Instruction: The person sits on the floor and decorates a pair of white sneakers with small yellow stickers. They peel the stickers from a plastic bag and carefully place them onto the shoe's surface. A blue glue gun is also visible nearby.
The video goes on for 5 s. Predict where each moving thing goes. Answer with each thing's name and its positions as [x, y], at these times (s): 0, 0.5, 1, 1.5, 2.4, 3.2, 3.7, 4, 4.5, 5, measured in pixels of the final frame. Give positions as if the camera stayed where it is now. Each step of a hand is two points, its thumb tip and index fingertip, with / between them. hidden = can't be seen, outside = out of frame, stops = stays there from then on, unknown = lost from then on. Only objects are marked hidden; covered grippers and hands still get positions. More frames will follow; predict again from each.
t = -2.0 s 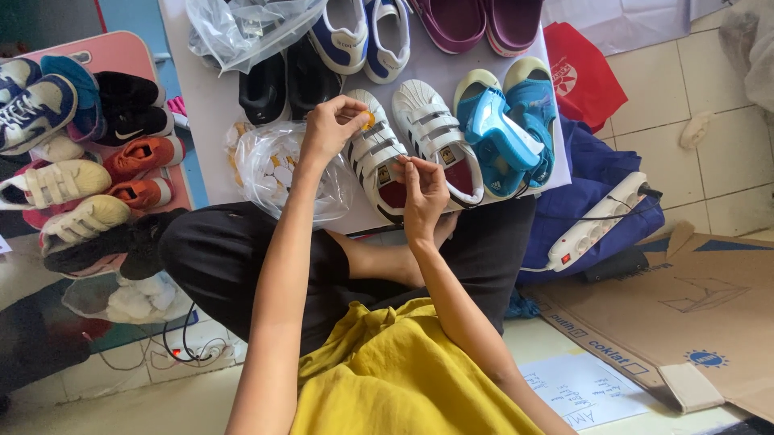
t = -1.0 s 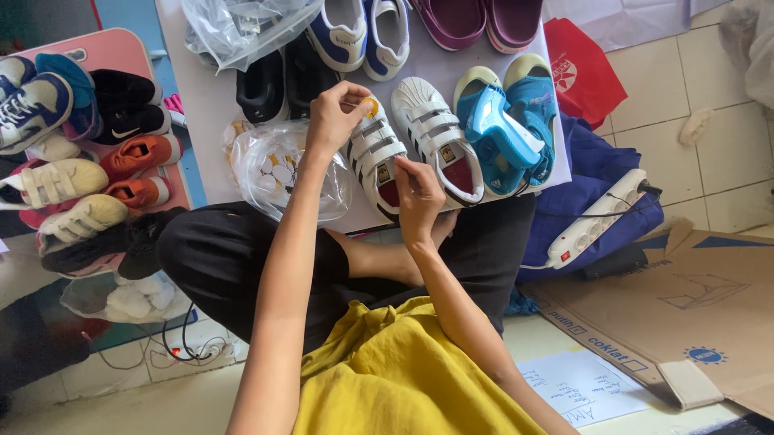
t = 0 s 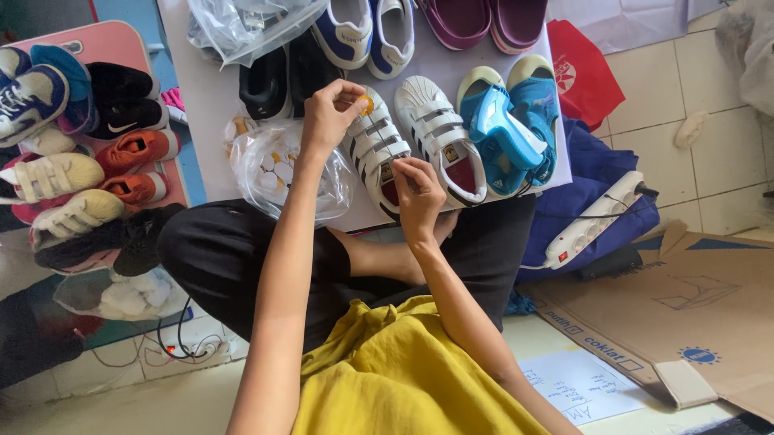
round yellow tag with black string: [366, 105] [370, 112] [367, 115] [371, 117] [372, 123] stops
left hand: [367, 105]/[364, 94] [371, 111]/[369, 101] [360, 103]/[362, 99] [377, 154]/[394, 142] [397, 168]/[396, 166] [386, 164]/[386, 160] [392, 170]/[391, 164] stops

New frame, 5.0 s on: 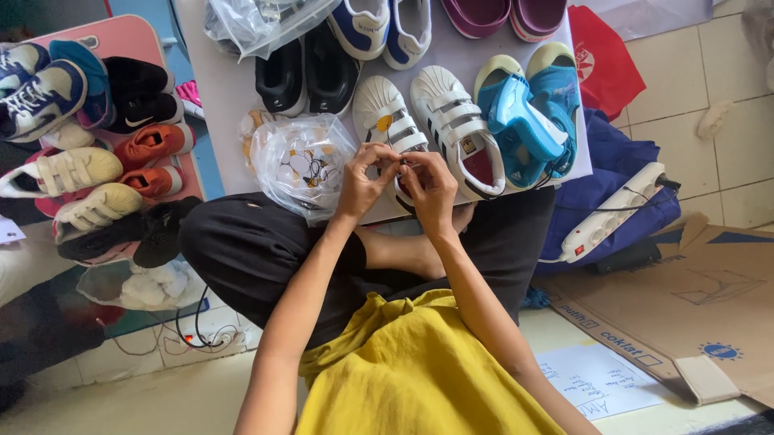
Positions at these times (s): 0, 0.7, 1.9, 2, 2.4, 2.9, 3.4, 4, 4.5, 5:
right hand: [401, 164]/[403, 155] [408, 161]/[405, 151] [411, 163]/[407, 148] [411, 163]/[405, 148] [411, 164]/[403, 148] [412, 161]/[407, 157] [417, 160]/[410, 156] [413, 163]/[408, 157] [415, 158]/[404, 149] [415, 159]/[419, 155]

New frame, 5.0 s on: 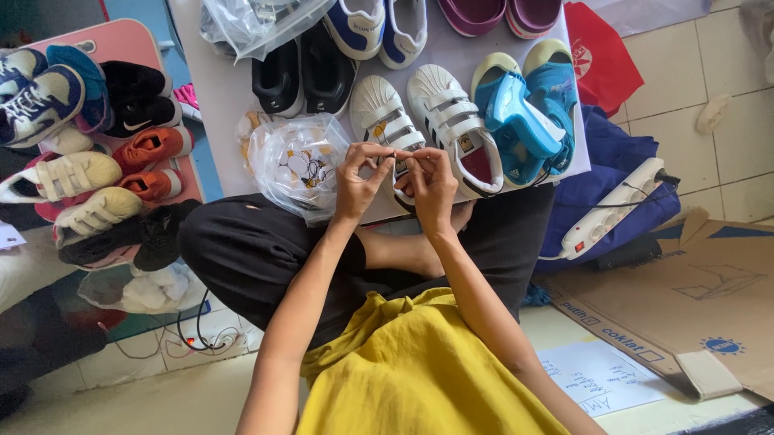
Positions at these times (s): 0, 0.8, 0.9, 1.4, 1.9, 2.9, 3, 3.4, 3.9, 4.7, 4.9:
left hand: [393, 158]/[392, 152] [399, 163]/[395, 157] [398, 163]/[396, 157] [401, 166]/[398, 160] [406, 171]/[401, 161] [405, 169]/[401, 160] [406, 169]/[402, 160] [406, 170]/[405, 162] [406, 170]/[405, 164] [397, 160]/[395, 153] [399, 160]/[398, 154]
right hand: [412, 159]/[417, 154] [408, 165]/[413, 165] [408, 166]/[413, 165] [408, 168]/[414, 169] [407, 163]/[410, 164] [416, 164]/[420, 169] [417, 166]/[421, 171] [422, 169]/[427, 176] [412, 172]/[415, 173] [417, 168]/[409, 153] [408, 168]/[407, 155]

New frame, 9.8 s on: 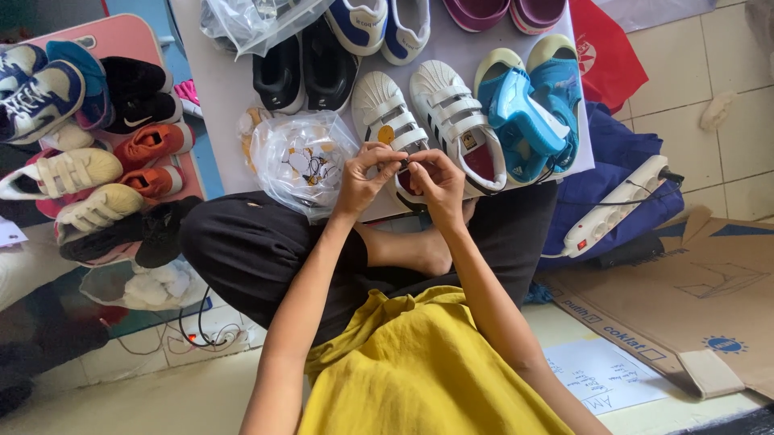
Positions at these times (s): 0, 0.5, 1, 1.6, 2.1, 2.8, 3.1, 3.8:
left hand: [403, 164]/[406, 156] [403, 166]/[406, 157] [407, 167]/[405, 157] [407, 166]/[406, 157] [402, 167]/[405, 158] [402, 159]/[407, 148] [375, 136]/[372, 119] [371, 135]/[368, 134]

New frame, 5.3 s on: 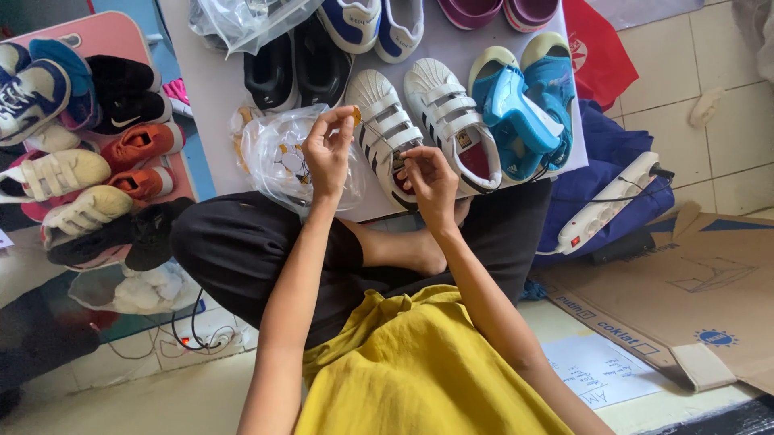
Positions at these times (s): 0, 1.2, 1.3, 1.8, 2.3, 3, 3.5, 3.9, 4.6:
left hand: [353, 116]/[353, 108] [364, 126]/[360, 92] [366, 126]/[360, 93] [369, 131]/[364, 108] [375, 137]/[371, 107] [361, 146]/[370, 123] [292, 156]/[289, 155] [289, 164]/[295, 165] [310, 173]/[298, 173]
right hand: [409, 160]/[408, 153] [400, 162]/[394, 159] [400, 161]/[393, 160] [400, 162]/[393, 160] [402, 164]/[394, 157] [411, 164]/[398, 161] stops

